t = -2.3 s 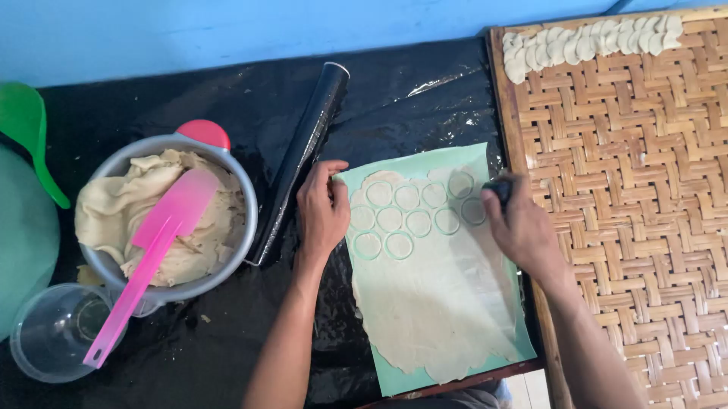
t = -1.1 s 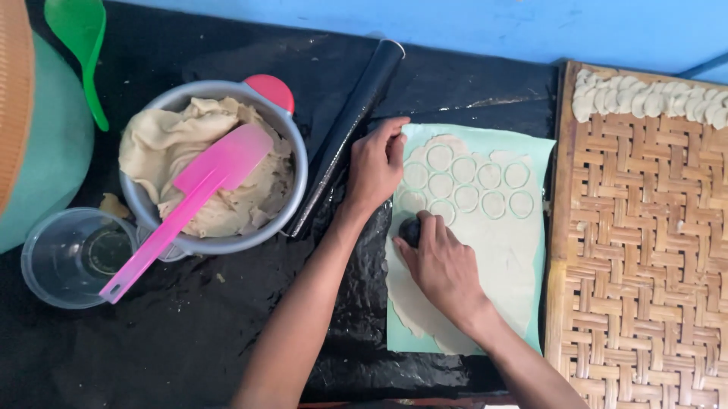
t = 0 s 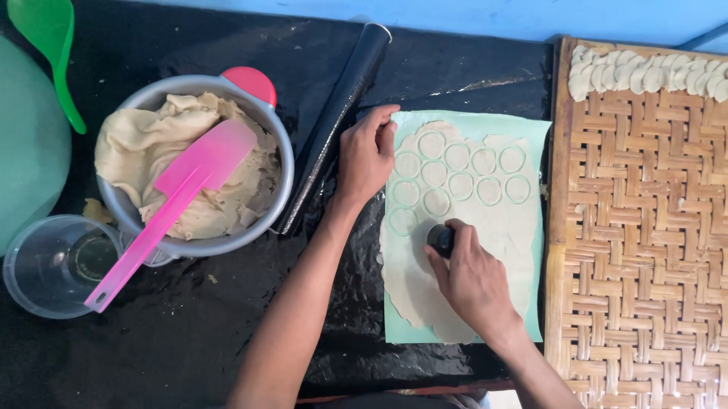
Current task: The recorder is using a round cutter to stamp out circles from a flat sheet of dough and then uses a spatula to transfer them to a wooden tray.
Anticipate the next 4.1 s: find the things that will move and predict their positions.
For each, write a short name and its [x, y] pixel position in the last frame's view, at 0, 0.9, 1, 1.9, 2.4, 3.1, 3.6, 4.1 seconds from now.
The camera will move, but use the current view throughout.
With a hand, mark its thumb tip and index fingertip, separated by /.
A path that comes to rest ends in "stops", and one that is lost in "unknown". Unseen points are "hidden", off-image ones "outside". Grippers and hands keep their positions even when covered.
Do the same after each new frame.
small black round cutter: [440, 239] [425, 235] [438, 233] [454, 218] [487, 223] [494, 224] [519, 218] [513, 214]
right hand: [427, 250]/[453, 226] [413, 246]/[440, 230] [429, 240]/[451, 224] [441, 227]/[471, 212] [474, 230]/[502, 212] [485, 228]/[507, 224] [504, 222]/[533, 216] [499, 216]/[528, 218]

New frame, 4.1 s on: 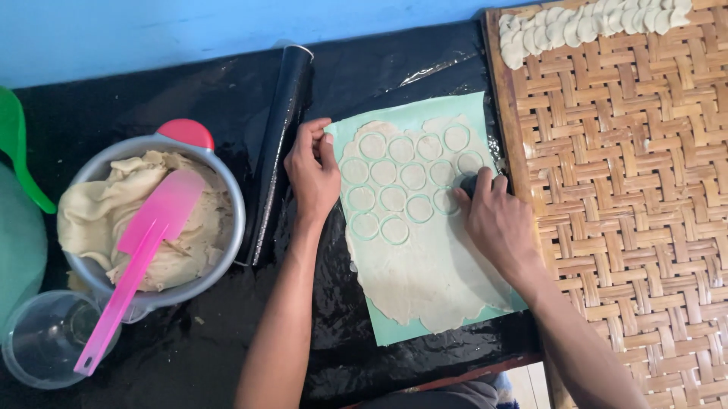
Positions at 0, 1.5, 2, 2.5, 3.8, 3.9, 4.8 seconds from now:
small black round cutter: [470, 185] [355, 222] [356, 218] [373, 249] [387, 269] [385, 269] [386, 230]
green mat with rolled dough sheet: [425, 218] [405, 183] [407, 189] stops
left hand: [328, 135]/[328, 122] [321, 123]/[311, 106] [326, 126]/[317, 106] stops
right hand: [457, 191]/[485, 186] [344, 235]/[364, 206] [346, 230]/[370, 210] [365, 266]/[381, 234] [377, 283]/[401, 260] [378, 284]/[397, 259] [378, 246]/[394, 218]

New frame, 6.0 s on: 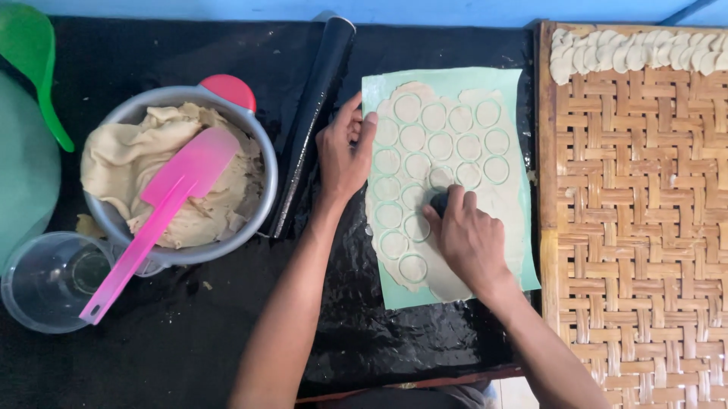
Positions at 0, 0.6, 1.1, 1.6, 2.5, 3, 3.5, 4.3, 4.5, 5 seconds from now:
small black round cutter: [439, 202] [447, 206] [474, 207] [461, 204] [494, 197] [490, 194] [512, 264] [458, 247] [431, 219] [412, 216]
green mat with rolled dough sheet: [447, 186] [447, 186] [447, 186] [447, 186] [447, 186] [447, 186] [441, 195] [436, 163] stops
left hand: [373, 117]/[364, 94] [366, 118]/[366, 97] [359, 117]/[359, 99] [357, 121]/[359, 100] [359, 120]/[361, 100] [358, 122]/[360, 102] [356, 119]/[359, 99] [355, 111]/[347, 87] [357, 111]/[346, 86] [361, 111]/[350, 87]
right hand: [425, 210]/[456, 202] [439, 213]/[458, 193] [460, 217]/[484, 195] [448, 214]/[474, 200] [481, 202]/[509, 198] [481, 198]/[507, 197] [507, 271]/[509, 264] [450, 252]/[468, 233] [420, 233]/[440, 206] [399, 226]/[428, 215]

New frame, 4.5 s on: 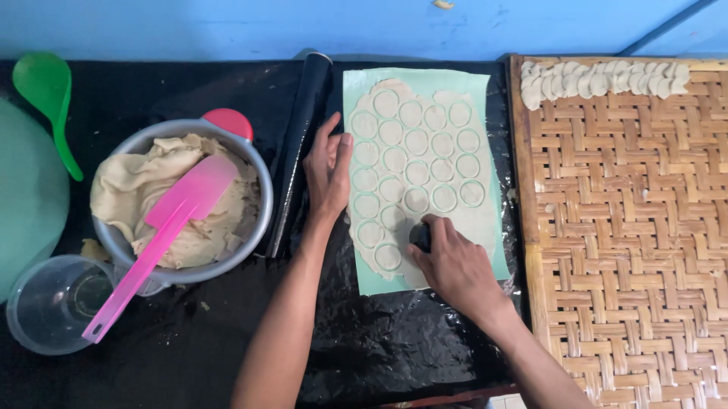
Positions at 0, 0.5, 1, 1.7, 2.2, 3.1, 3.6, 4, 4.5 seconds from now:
small black round cutter: [421, 235] [404, 233] [426, 229] [430, 219] [436, 222] [464, 216] [463, 218] [492, 226] [417, 269]
right hand: [411, 248]/[429, 223] [392, 243]/[419, 232] [417, 236]/[436, 218] [417, 223]/[444, 217] [428, 230]/[446, 215] [450, 223]/[478, 217] [450, 227]/[476, 215] [478, 229]/[500, 221] [409, 284]/[425, 256]

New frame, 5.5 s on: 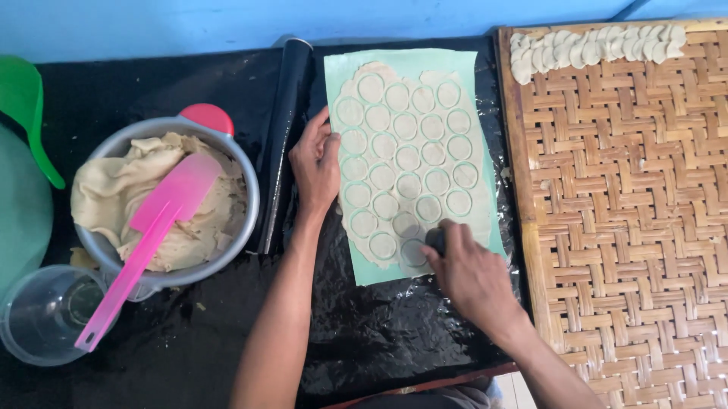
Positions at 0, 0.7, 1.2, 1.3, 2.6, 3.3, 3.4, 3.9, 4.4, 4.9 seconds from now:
small black round cutter: [436, 240] [430, 238] [429, 234] [429, 236] [486, 209] [480, 109] stops
pink spatula: [155, 231] [155, 231] [155, 231] [155, 231] [155, 231] [155, 231] [155, 231] [169, 233] [156, 224] [183, 219]
left hand: [335, 135]/[332, 106] [334, 138]/[329, 110] [334, 137]/[329, 108] [334, 136]/[331, 108] [330, 134]/[326, 129] [325, 120]/[324, 123] [328, 119]/[325, 122] [335, 124]/[336, 113] [335, 129]/[335, 117] [334, 133]/[336, 119]
right hand: [425, 249]/[447, 231] [419, 249]/[441, 228] [419, 243]/[442, 228] [420, 246]/[441, 231] [477, 212]/[495, 206] [369, 160]/[387, 116] [242, 240]/[218, 201] [151, 252]/[149, 235] [124, 270]/[154, 230] [166, 262]/[171, 237]

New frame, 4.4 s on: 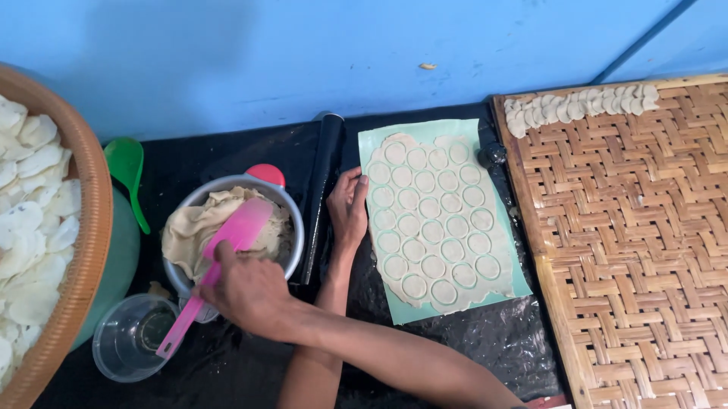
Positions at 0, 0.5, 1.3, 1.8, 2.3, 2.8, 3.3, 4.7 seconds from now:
pink spatula: [221, 261] [243, 255] [520, 234] [521, 234] [510, 232] [564, 184] [561, 170] [516, 214]
round dough piece: [473, 197] [473, 197] [473, 197] [473, 197] [469, 201] [540, 143] [537, 136] [539, 137]
left hand: [364, 178]/[364, 170] [363, 182]/[365, 172] [360, 188]/[364, 177] [362, 188]/[366, 177] [360, 188]/[364, 176] [363, 188]/[366, 176] [363, 188]/[367, 177] [363, 189]/[366, 188]
right hand: [200, 290]/[223, 260] [233, 281]/[238, 261] [528, 255]/[536, 244] [533, 252]/[539, 245] [526, 248]/[523, 250] [569, 199]/[567, 202] [567, 182]/[572, 185] [524, 233]/[532, 228]

